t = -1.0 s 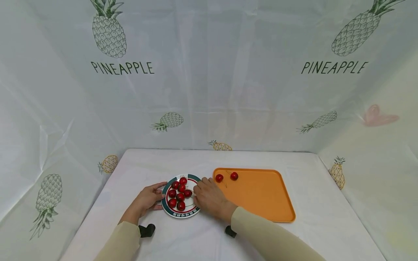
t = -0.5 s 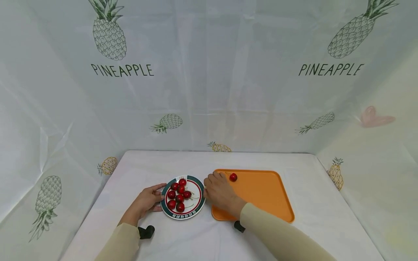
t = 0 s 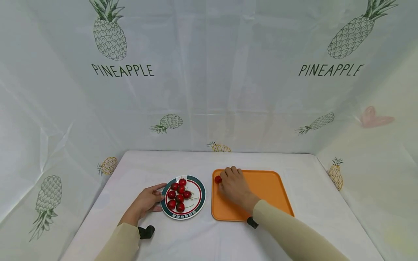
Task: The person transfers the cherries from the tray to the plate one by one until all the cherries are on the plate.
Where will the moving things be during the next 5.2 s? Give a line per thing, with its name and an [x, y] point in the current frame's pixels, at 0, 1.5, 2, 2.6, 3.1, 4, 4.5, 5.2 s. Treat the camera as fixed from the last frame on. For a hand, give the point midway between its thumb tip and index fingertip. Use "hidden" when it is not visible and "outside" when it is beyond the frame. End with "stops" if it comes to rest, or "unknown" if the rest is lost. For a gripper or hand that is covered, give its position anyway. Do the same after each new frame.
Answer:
red cherry with stem: [218, 179] [215, 176] [209, 176] [193, 181] [190, 184] stops
right hand: [224, 183] [225, 181] [218, 181] [200, 187] [197, 191] [201, 187] [221, 178] [231, 181]

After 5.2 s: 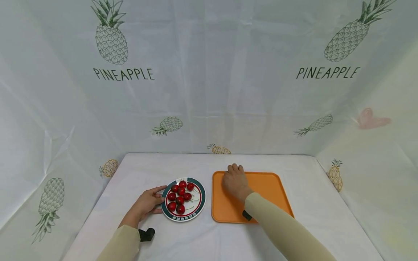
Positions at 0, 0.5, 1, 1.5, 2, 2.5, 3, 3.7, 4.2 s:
red cherry with stem: [232, 179] [232, 179] [232, 179] [232, 179] [226, 179] [213, 182] [197, 190] stops
right hand: [230, 183] [227, 188] [238, 196] [235, 188] [234, 188] [221, 191] [204, 200] [200, 202] [200, 203]

